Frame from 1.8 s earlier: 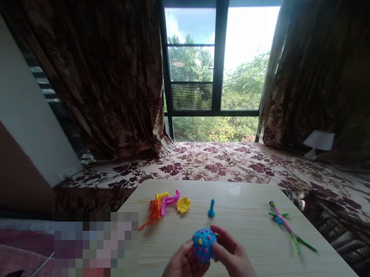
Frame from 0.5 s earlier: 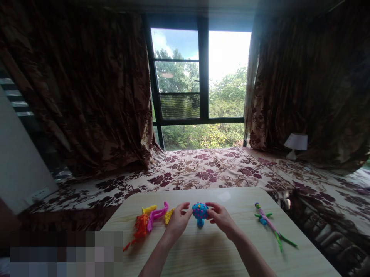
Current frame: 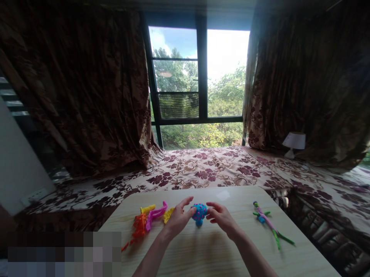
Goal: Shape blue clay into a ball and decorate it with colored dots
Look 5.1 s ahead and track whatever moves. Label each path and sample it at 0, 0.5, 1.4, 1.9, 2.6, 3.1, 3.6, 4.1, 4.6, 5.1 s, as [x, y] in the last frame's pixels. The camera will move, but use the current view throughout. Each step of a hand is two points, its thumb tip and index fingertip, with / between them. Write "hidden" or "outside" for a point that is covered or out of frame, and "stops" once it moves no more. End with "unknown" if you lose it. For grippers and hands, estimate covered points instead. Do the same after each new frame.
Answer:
blue clay mushroom cap with colored dots: [199, 211] [197, 207] [187, 218] stops
blue clay stem with flared base: [199, 222] [199, 218] [215, 236] [199, 269] [200, 276] outside [204, 232] [204, 221] [203, 223] [203, 224]
left hand: [195, 208]/[194, 199] [197, 207]/[197, 199] [191, 226]/[193, 219] [196, 255]/[196, 252] [196, 259]/[198, 258] [199, 266]/[202, 259] [201, 220]/[203, 222] [202, 214]/[203, 215] stops
right hand: [208, 206]/[206, 205] [204, 215]/[204, 213] [211, 242]/[207, 228] [207, 252]/[201, 254] [206, 252]/[199, 258] [201, 261]/[201, 269] [202, 218]/[200, 226] [205, 212]/[202, 213] [206, 212]/[201, 212] [205, 215]/[201, 216]

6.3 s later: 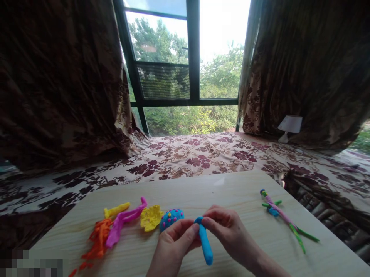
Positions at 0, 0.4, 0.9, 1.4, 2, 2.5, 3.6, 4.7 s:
blue clay stem with flared base: [205, 241] [206, 240] [204, 237] [209, 241] [208, 236] [200, 240] [200, 235] [197, 234]
left hand: [199, 224]/[199, 224] [200, 224]/[199, 221] [199, 223]/[198, 221] [201, 227]/[203, 220] [201, 226]/[202, 218] [199, 225]/[200, 221] [200, 223]/[199, 219] [196, 222]/[197, 217]
right hand: [204, 220]/[201, 226] [207, 215]/[201, 222] [209, 214]/[201, 216] [206, 219]/[203, 226] [208, 215]/[202, 220] [203, 223]/[200, 226] [205, 219]/[202, 227] [207, 215]/[201, 218]

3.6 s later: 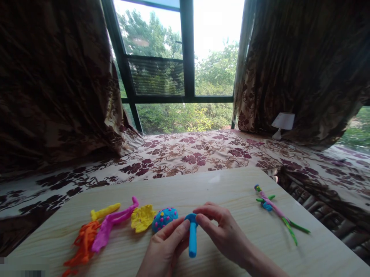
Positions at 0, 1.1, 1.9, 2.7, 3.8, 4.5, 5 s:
blue clay stem with flared base: [193, 235] [190, 233] [195, 232] [198, 237] [200, 231] [195, 229] [195, 231]
right hand: [198, 218]/[195, 226] [200, 213]/[194, 217] [198, 217]/[194, 225] [202, 211]/[195, 215] [199, 215]/[196, 226] [199, 215]/[195, 225] [197, 218]/[196, 232]

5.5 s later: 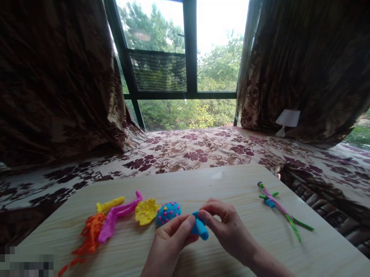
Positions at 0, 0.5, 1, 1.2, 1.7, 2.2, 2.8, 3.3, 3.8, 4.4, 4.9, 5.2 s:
blue clay stem with flared base: [200, 226] [183, 213] [194, 206] [195, 212] [195, 217] [196, 222] [197, 221] [199, 225] [198, 228] [188, 212] [195, 222] [192, 227]
left hand: [195, 219]/[197, 217] [184, 212]/[188, 214] [189, 213]/[191, 212] [194, 218]/[193, 214] [197, 218]/[194, 216] [197, 221]/[196, 217] [198, 222]/[197, 214] [199, 225]/[201, 216] [197, 226]/[198, 220] [185, 215]/[190, 208] [188, 214]/[194, 215] [188, 214]/[195, 222]
right hand: [201, 212]/[199, 222] [203, 226]/[190, 216] [202, 211]/[196, 209] [200, 215]/[197, 213] [204, 208]/[198, 222] [200, 215]/[198, 224] [204, 211]/[201, 218] [203, 216]/[201, 224] [200, 217]/[197, 224] [204, 222]/[196, 210] [198, 227]/[189, 220] [197, 231]/[185, 227]

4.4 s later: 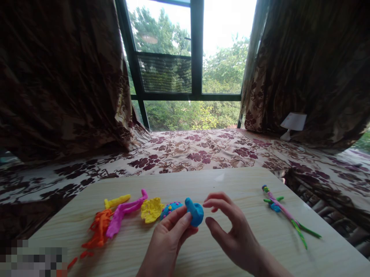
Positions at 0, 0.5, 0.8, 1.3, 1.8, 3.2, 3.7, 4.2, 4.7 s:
blue clay mushroom cap with colored dots: [172, 212] [172, 212] [172, 212] [172, 212] [172, 212] [175, 215] [186, 202] [210, 206] [215, 208]
blue clay stem with flared base: [194, 212] [200, 222] [198, 227] [203, 216] [206, 220] [206, 220] [206, 220] [209, 223] [210, 224]
left hand: [191, 214]/[196, 208] [194, 214]/[200, 215] [194, 214]/[200, 222] [189, 210]/[195, 212] [202, 232]/[210, 219] [180, 215]/[170, 185] [189, 206]/[181, 177] [212, 215]/[208, 191] [218, 214]/[210, 193]
right hand: [210, 222]/[203, 209] [205, 227]/[196, 219] [204, 231]/[192, 226] [209, 222]/[202, 221] [211, 224]/[209, 228] [219, 217]/[211, 218] [222, 217]/[213, 218] [223, 217]/[215, 219] [224, 222]/[217, 221]

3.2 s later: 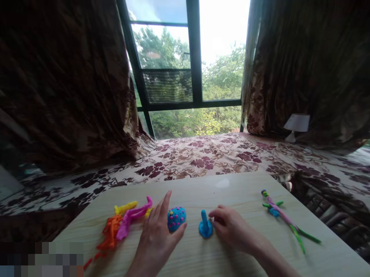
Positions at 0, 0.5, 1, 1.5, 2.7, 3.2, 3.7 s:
blue clay mushroom cap with colored dots: [176, 219] [184, 206] [206, 210] [211, 212] [207, 215] [207, 204] [185, 193]
left hand: [180, 219]/[171, 192] [187, 210]/[180, 183] [208, 218]/[205, 196] [212, 217]/[207, 198] [197, 226]/[198, 209] [195, 218]/[198, 210] [186, 196]/[186, 182]

